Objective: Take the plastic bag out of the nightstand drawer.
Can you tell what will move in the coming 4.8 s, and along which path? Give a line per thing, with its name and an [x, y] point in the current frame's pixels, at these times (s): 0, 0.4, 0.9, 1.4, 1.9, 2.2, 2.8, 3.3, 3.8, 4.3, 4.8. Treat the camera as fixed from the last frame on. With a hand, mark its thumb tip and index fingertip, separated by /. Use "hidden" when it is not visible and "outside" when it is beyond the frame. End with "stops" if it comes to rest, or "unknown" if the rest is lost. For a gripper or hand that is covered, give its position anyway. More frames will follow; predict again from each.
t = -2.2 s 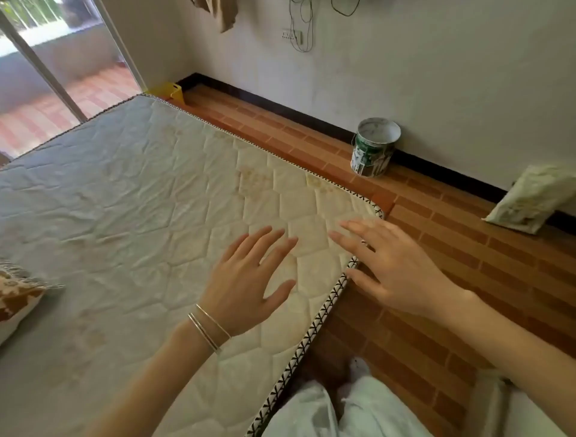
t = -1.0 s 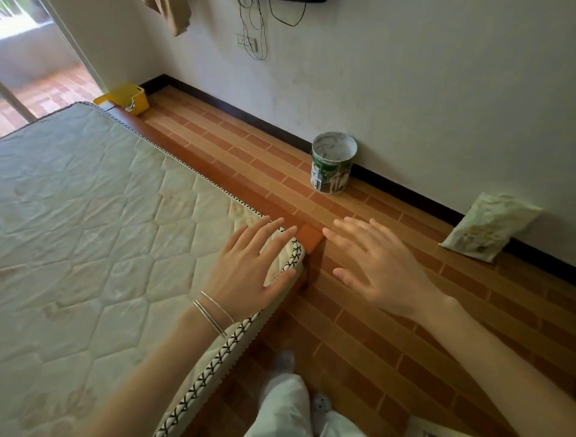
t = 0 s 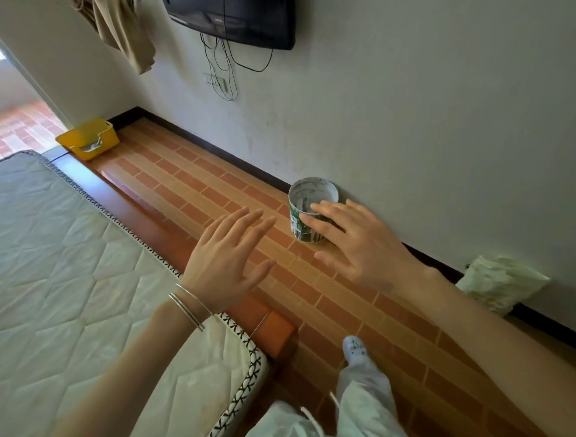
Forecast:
left hand: [274, 257]/[272, 217] [327, 185]/[313, 158] [307, 157]/[289, 138] [238, 123]/[224, 108] [195, 105]/[182, 94] [166, 76]/[153, 66] [126, 64]/[114, 56] [66, 43]/[57, 35] [58, 53]/[51, 48] [35, 46]/[28, 41] outside
right hand: [314, 249]/[303, 210] [357, 174]/[339, 150] [332, 150]/[311, 136] [260, 109]/[244, 101] [213, 92]/[199, 86] [182, 66]/[169, 62] [142, 60]/[130, 57] [83, 40]/[71, 31] [74, 48]/[65, 45] [44, 40]/[34, 38] outside

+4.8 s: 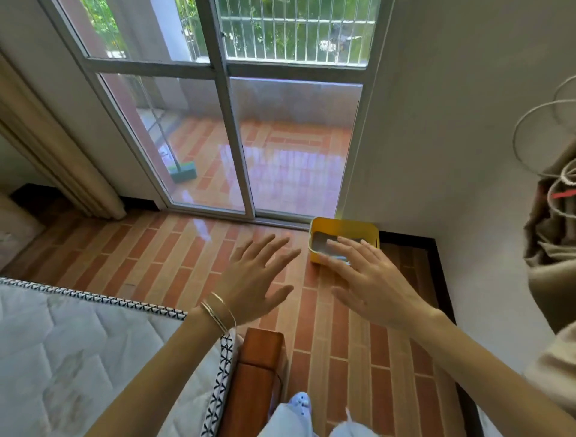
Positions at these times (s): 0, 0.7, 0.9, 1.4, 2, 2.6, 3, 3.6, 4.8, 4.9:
left hand: [292, 285]/[298, 249] [271, 213]/[265, 195] [266, 182]/[258, 166] [214, 183]/[202, 174] [109, 168]/[97, 161] [43, 153]/[31, 150] [7, 143]/outside outside outside outside
right hand: [328, 285]/[321, 254] [298, 203]/[286, 194] [285, 167]/[273, 160] [235, 168]/[221, 165] [131, 149]/[115, 145] [64, 141]/[51, 141] [25, 132]/[10, 131] outside outside outside

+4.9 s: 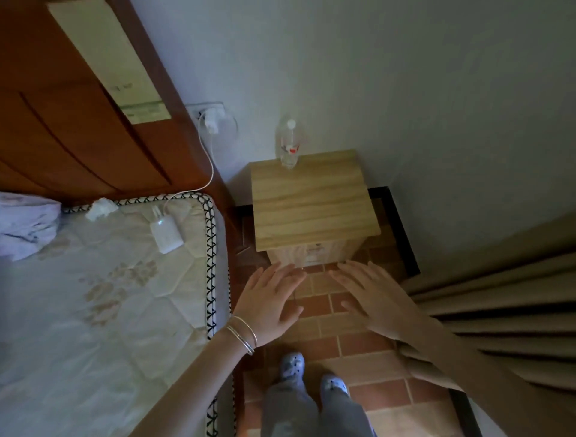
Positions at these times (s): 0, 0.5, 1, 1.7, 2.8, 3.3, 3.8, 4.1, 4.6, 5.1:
wooden nightstand top drawer: [314, 248] [314, 248] [315, 247] [323, 265] [321, 265] [321, 265] [321, 265] [321, 265] [320, 263] [318, 252]
clear plastic bag: hidden hidden hidden [323, 253] [321, 258] [324, 257] [329, 300] [341, 342] [322, 314] [318, 290]
left hand: [303, 307]/[303, 276] [299, 273]/[299, 256] [297, 274]/[297, 256] [301, 301]/[303, 279] [314, 263]/[313, 245] [312, 271]/[313, 250] [311, 310]/[315, 289] [299, 323]/[306, 299] [298, 298]/[305, 280] [298, 281]/[306, 262]
right hand: [343, 300]/[335, 273] [318, 280]/[317, 262] [309, 269]/[313, 249] [318, 306]/[321, 286] [328, 262]/[326, 250] [332, 264]/[333, 251] [345, 315]/[343, 311] [351, 336]/[347, 334] [331, 308]/[329, 305] [333, 287]/[332, 281]

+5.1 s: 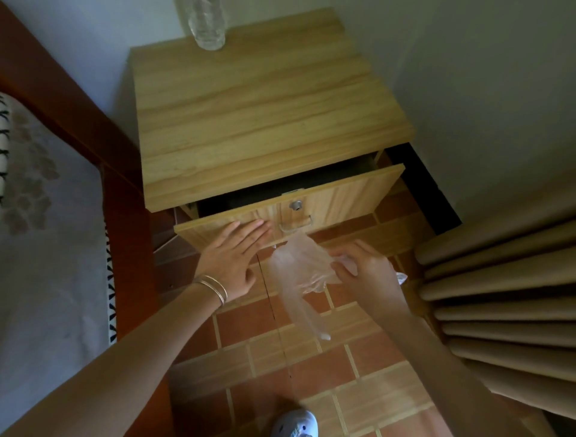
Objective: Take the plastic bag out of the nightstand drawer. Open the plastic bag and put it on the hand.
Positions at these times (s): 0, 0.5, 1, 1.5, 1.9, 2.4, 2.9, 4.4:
wooden nightstand top drawer: [293, 198] [293, 180] [316, 184] [316, 184] hidden hidden hidden hidden
clear plastic bag: [303, 275] [366, 253] hidden hidden hidden hidden hidden hidden
left hand: [260, 266]/[269, 222] [306, 235]/[311, 204] unknown
right hand: [335, 265]/[330, 253] [394, 248]/[388, 232] unknown

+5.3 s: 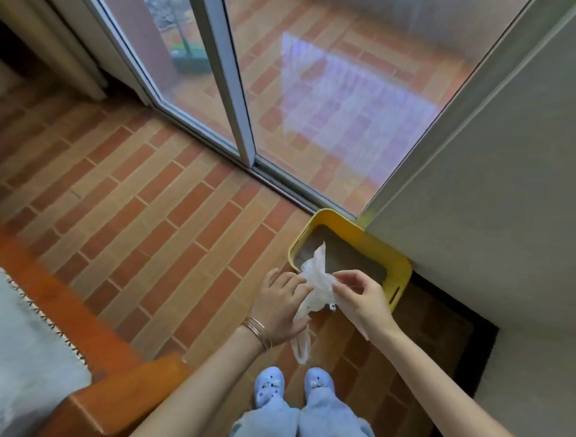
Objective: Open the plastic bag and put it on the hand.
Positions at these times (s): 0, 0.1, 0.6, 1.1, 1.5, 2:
clear plastic bag: [315, 288] [302, 295] [274, 305] [277, 314] [281, 311] [275, 316]
left hand: [309, 324]/[310, 293] [296, 322]/[297, 297] [261, 313]/[262, 314] [280, 325]/[268, 323] [275, 321]/[274, 321] [279, 327]/[277, 327]
right hand: [331, 284]/[331, 276] [314, 292]/[314, 285] [290, 307]/[289, 306] [292, 310]/[294, 300] [291, 322]/[287, 316] [280, 325]/[276, 320]

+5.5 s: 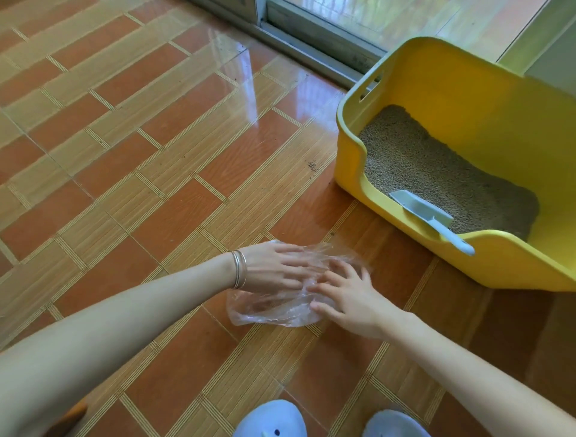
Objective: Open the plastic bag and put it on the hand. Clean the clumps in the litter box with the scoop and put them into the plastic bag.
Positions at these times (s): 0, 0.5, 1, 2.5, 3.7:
clear plastic bag: [292, 290] [313, 269] [314, 262] [329, 264] [329, 264]
light blue litter scoop: [430, 217] [430, 217] [430, 217] [433, 214] [440, 189]
right hand: [312, 305]/[307, 292] [350, 277]/[350, 279] [354, 296]/[359, 290] [477, 283]/[485, 263] [490, 180]/[479, 180]

